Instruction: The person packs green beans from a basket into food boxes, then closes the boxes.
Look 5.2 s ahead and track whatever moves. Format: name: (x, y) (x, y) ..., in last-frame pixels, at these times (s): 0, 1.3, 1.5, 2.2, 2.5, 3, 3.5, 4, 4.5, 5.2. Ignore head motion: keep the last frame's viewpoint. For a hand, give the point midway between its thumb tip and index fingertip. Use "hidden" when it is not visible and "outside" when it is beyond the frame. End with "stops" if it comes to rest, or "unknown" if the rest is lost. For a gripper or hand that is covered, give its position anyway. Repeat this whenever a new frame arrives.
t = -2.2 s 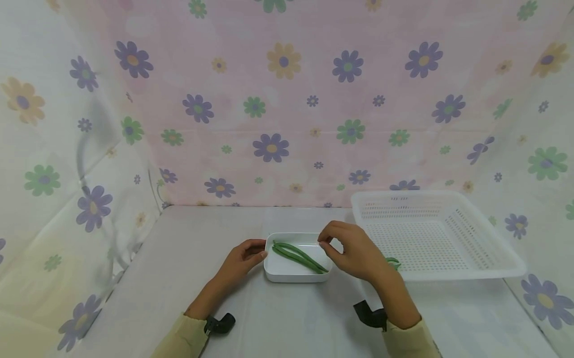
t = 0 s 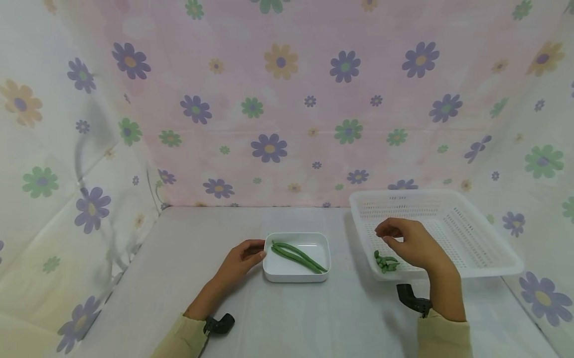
green bean: hidden (386, 260) (387, 259) (391, 242) (388, 235) (381, 227) (365, 226) (346, 228) (322, 233) (309, 240)
right hand: (373, 238) (379, 260) (378, 259) (378, 242) (378, 236) (371, 228) (357, 229) (338, 232) (315, 238) (302, 244)

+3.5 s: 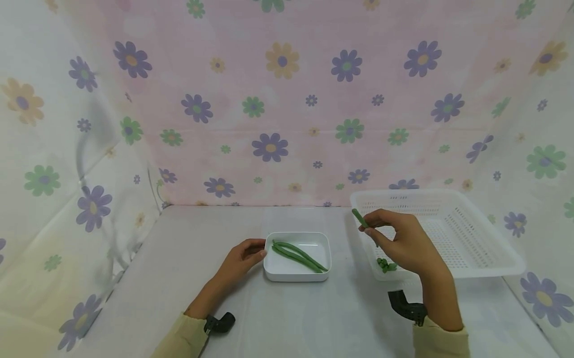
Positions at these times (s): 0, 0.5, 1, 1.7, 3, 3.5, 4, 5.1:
green bean: (366, 226) (347, 228) (323, 233) (310, 239) (299, 250) stops
right hand: (358, 228) (339, 232) (316, 237) (302, 243) (298, 255) (299, 256) (297, 255) (328, 250)

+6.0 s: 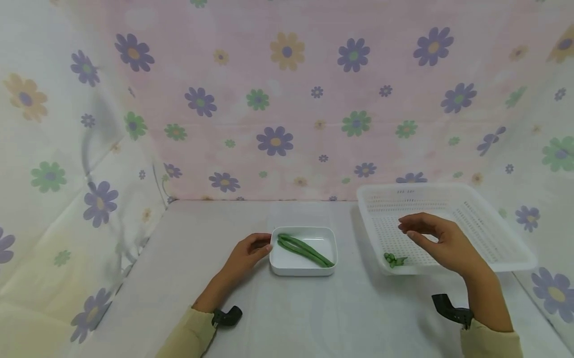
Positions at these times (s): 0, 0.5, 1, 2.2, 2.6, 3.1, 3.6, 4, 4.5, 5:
green bean: hidden hidden hidden (397, 259) (400, 248) (404, 231) (388, 231) (359, 226) (331, 225) (320, 230)
right hand: (398, 230) (387, 250) (387, 257) (392, 255) (395, 244) (401, 228) (384, 225) (355, 219) (323, 220) (311, 224)

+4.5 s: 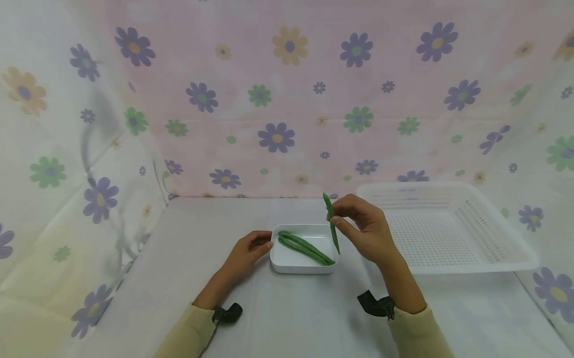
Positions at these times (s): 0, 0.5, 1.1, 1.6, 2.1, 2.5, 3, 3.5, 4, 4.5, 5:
green bean: (333, 223) (321, 227) (316, 232) (311, 231) (307, 236) (305, 239) stops
right hand: (325, 217) (313, 222) (303, 225) (300, 228) (298, 234) (298, 240) (299, 245) (300, 246) (298, 247) (308, 241) (333, 232)

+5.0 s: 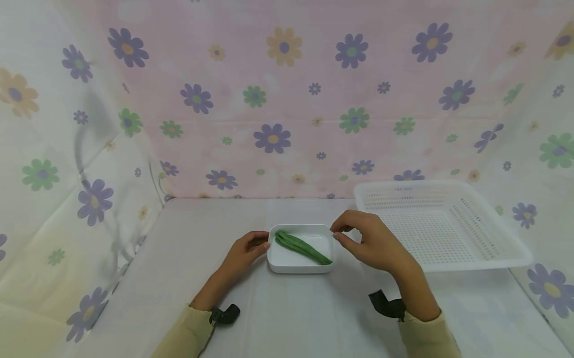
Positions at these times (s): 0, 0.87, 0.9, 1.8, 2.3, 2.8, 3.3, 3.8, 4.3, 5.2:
green bean: hidden hidden hidden hidden hidden hidden (395, 256) (399, 255) (402, 250) (398, 227)
right hand: (328, 236) (338, 238) (338, 238) (367, 237) (368, 247) (373, 249) (377, 247) (382, 246) (394, 246) (387, 226)

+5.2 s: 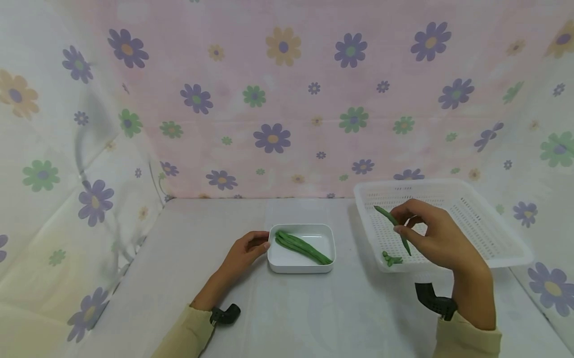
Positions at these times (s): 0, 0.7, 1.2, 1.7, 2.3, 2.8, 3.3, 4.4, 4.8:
green bean: (397, 226) (372, 218) (339, 221) (320, 223) (309, 233) (305, 239) (303, 240) stops
right hand: (386, 225) (365, 220) (331, 223) (312, 225) (299, 233) (298, 240) (300, 247) (305, 243) (318, 235)

